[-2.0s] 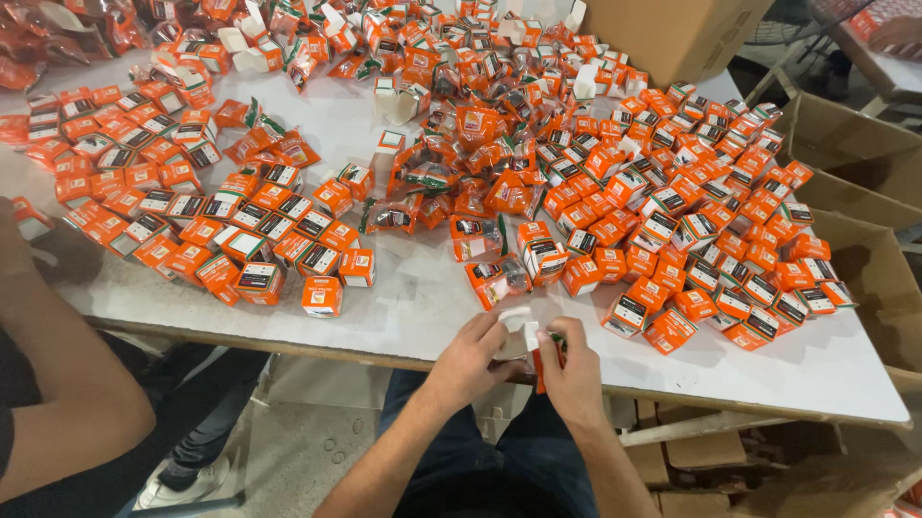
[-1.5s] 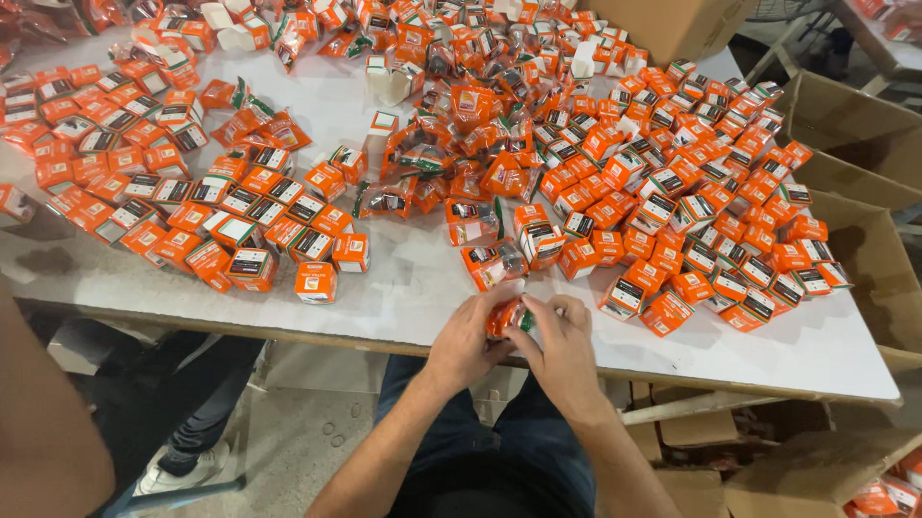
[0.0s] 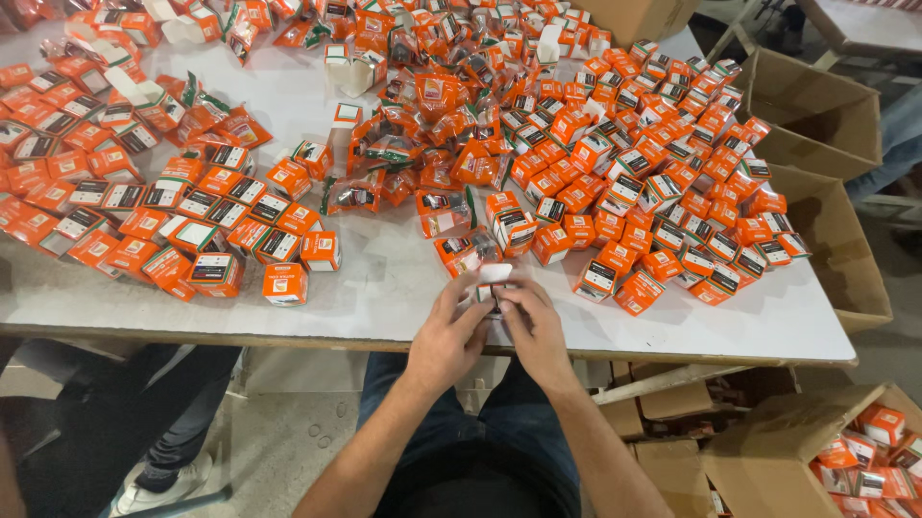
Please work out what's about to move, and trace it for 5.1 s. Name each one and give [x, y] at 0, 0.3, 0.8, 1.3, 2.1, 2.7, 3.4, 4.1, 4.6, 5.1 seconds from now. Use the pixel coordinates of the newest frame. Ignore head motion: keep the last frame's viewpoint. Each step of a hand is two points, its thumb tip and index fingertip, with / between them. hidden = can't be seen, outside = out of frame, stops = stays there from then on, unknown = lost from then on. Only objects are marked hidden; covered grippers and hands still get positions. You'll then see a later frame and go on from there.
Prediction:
small orange carton: [491, 292] [490, 307] [491, 306] [569, 266] stops
small orange carton: [514, 232] [514, 232] [514, 232] [514, 232] [511, 226] [491, 283] [476, 289] [484, 302] [491, 290] [490, 296]
orange and clear plastic packet: [467, 253] [467, 253] [467, 253] [473, 253] [501, 310] [530, 287] [533, 294] [520, 289] [517, 296] [499, 286]
left hand: [484, 325]/[489, 302] [484, 325]/[469, 305] [487, 328]/[485, 314] [459, 270]/[456, 238] [519, 245]/[513, 221] [478, 306]/[496, 260] [384, 180]/[351, 142] [456, 325]/[464, 304] [487, 317]/[480, 287] [486, 318]/[482, 271]
right hand: [502, 307]/[503, 288] [504, 329]/[496, 302] [498, 330]/[494, 310] [486, 292]/[486, 267] [503, 299]/[500, 291] [514, 269]/[523, 263] [515, 294]/[521, 281] [501, 291]/[503, 273] [501, 298]/[518, 270] [505, 314]/[516, 292]

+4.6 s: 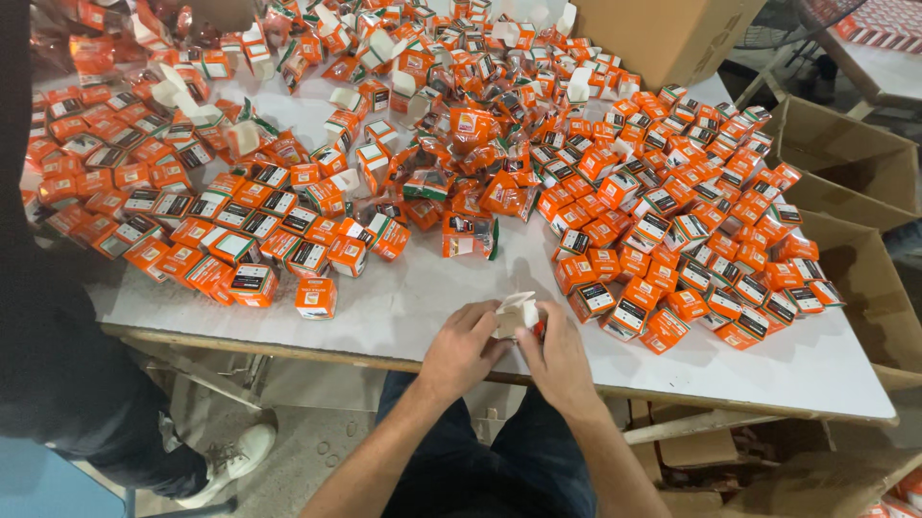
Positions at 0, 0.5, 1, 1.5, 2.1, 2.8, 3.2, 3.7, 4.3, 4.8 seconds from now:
small orange carton: [513, 319] [511, 325] [510, 322] [506, 319] [516, 319] [511, 342] [512, 346] [513, 350] [511, 343] [514, 342]
orange and clear plastic packet: [539, 327] [522, 315] [510, 328] [506, 322] hidden hidden hidden hidden hidden hidden
left hand: [507, 346]/[502, 315] [506, 347]/[505, 299] [505, 351]/[509, 312] [504, 344]/[500, 308] [498, 346]/[507, 322] [319, 187]/[344, 171] [247, 173]/[254, 167] [487, 222]/[489, 181] [496, 362]/[498, 326] [501, 366]/[509, 344]
right hand: [522, 327]/[541, 301] [526, 344]/[538, 322] [516, 347]/[521, 317] [512, 337]/[514, 314] [525, 337]/[532, 308] [516, 352]/[507, 323] [515, 333]/[505, 305] [511, 356]/[508, 325] [512, 349]/[511, 336] [520, 366]/[520, 342]

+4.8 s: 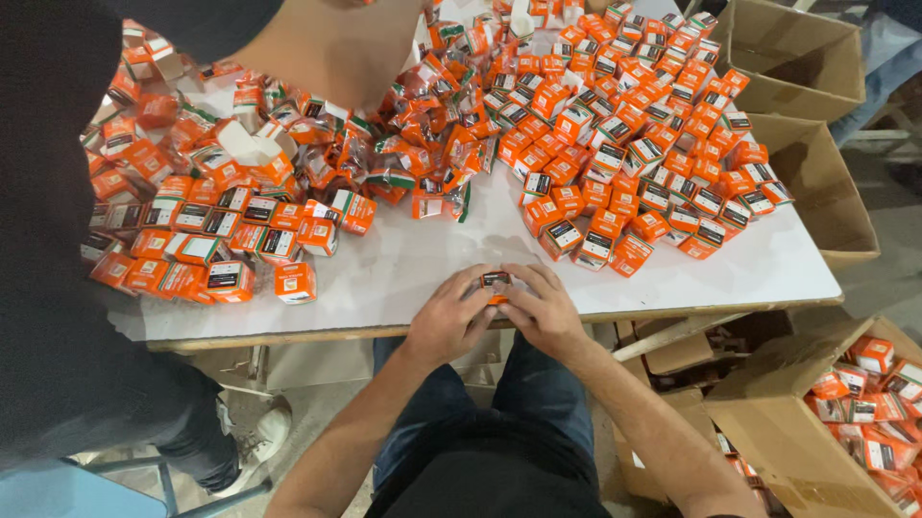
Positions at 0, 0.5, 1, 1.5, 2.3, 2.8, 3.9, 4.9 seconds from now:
small orange carton: [496, 288] [495, 294] [501, 290] [508, 298] [534, 232] stops
orange and clear plastic packet: [439, 204] [439, 204] [439, 204] [439, 204] [432, 206] [448, 283] [496, 290] [474, 292]
small orange carton: hidden hidden [384, 205] [384, 205] [384, 205] [394, 204] [478, 281] [473, 284]
orange and clear plastic packet: hidden hidden hidden hidden [447, 186] [478, 217] stops
left hand: [487, 311]/[491, 290] [488, 308]/[482, 275] [490, 310]/[488, 288] [495, 314]/[492, 303] [369, 264]/[354, 236] [393, 220]/[404, 204] [476, 291]/[460, 283] [485, 307]/[478, 264]
right hand: [505, 308]/[502, 286] [504, 302]/[493, 288] [507, 311]/[501, 289] [513, 315]/[507, 297] [450, 218]/[449, 198] [444, 288]/[449, 259] [499, 271]/[504, 253] [492, 298]/[479, 276]

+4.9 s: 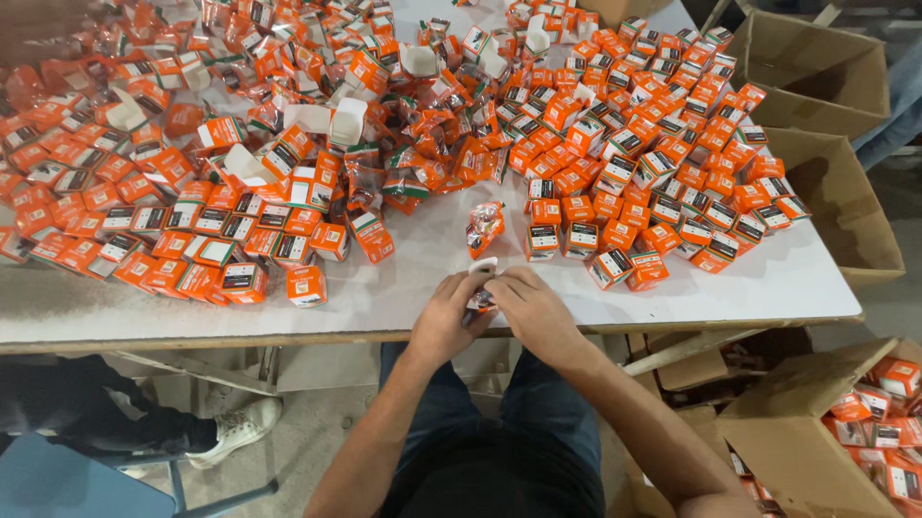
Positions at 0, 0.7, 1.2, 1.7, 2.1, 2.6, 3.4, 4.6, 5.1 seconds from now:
orange and clear plastic packet: [484, 227] [484, 227] [484, 227] [484, 227] [484, 227] [484, 227] [491, 235] [513, 293] [526, 287]
small orange carton: [372, 236] [372, 236] [372, 236] [372, 236] [372, 236] [372, 236] [406, 271] [490, 298] [493, 288]
left hand: [491, 314]/[485, 271] [486, 318]/[472, 282] [478, 313]/[481, 289] [477, 321]/[473, 299] [478, 319]/[468, 291] [471, 321]/[475, 306] [411, 289]/[400, 254] [487, 324]/[477, 301] [494, 315]/[489, 270]
right hand: [499, 305]/[486, 283] [488, 307]/[488, 285] [488, 308]/[502, 268] [492, 294]/[489, 275] [488, 308]/[483, 287] [491, 317]/[484, 296] [438, 248]/[457, 216] [504, 277]/[508, 265] [514, 300]/[533, 274]

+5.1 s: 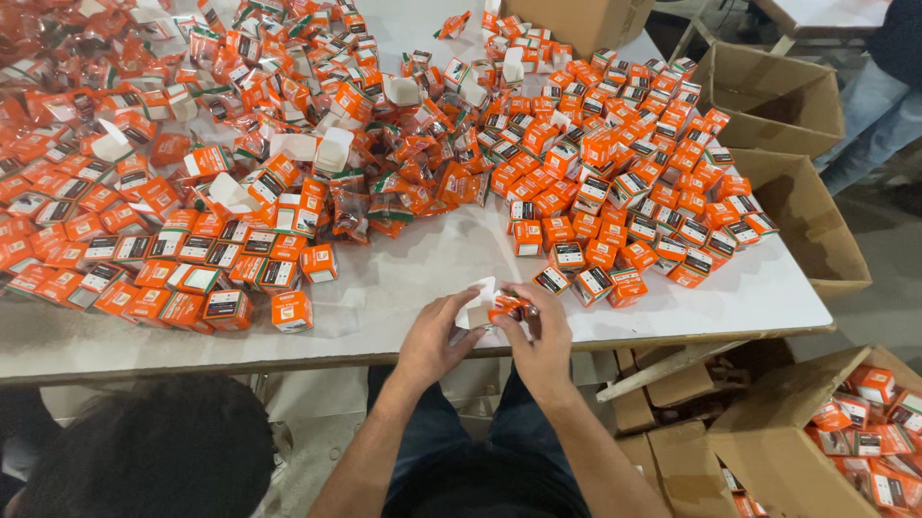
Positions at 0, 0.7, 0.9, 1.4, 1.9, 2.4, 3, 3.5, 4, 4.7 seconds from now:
orange and clear plastic packet: [509, 307] [481, 313] [478, 313] [471, 314] hidden hidden hidden hidden hidden hidden
left hand: [479, 334]/[473, 290] [480, 334]/[476, 301] [481, 336]/[470, 301] [477, 336]/[460, 305] [473, 341]/[475, 316] [478, 336]/[480, 313] [481, 340]/[486, 315] [482, 336]/[465, 300] [482, 342]/[467, 302] [487, 348]/[482, 325]
right hand: [497, 319]/[515, 293] [484, 323]/[486, 300] [490, 321]/[486, 303] [484, 316]/[485, 309] [486, 316]/[484, 311] [489, 322]/[502, 295] [495, 318]/[492, 302] [498, 334]/[483, 304] [498, 331]/[490, 312] [502, 336]/[488, 314]

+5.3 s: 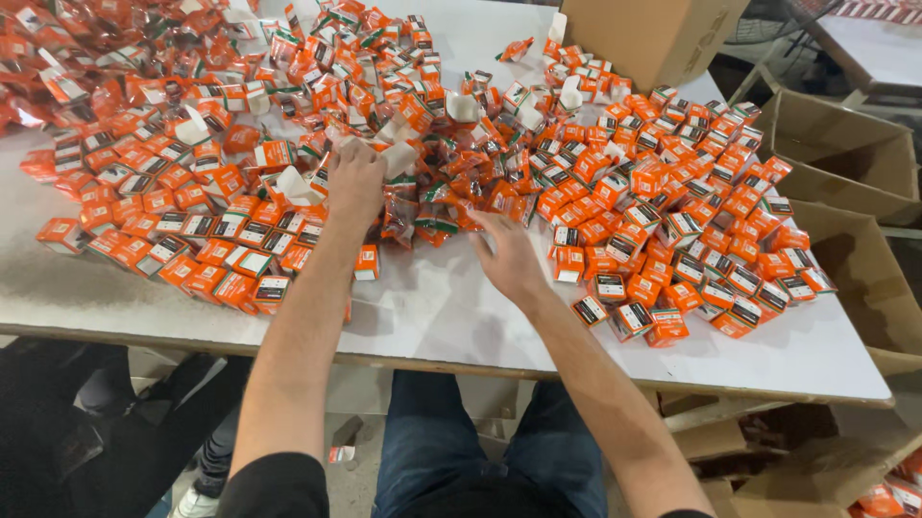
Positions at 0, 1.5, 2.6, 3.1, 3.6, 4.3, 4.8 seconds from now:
small orange carton: [392, 160] [509, 261] [509, 327] [511, 323] [512, 328] [510, 324] [505, 325]
orange and clear plastic packet: [467, 216] [558, 344] [551, 344] [520, 331] [512, 336] hidden hidden
left hand: [382, 168]/[387, 152] [509, 281]/[505, 252] [509, 354]/[505, 309] [511, 355]/[506, 320] [507, 360]/[506, 326] [497, 353]/[502, 332] [501, 354]/[500, 335]
right hand: [472, 235]/[472, 206] [536, 329]/[539, 313] [540, 361]/[570, 328] [524, 348]/[526, 321] [523, 345]/[527, 324] [506, 349]/[510, 322] [511, 342]/[510, 323]

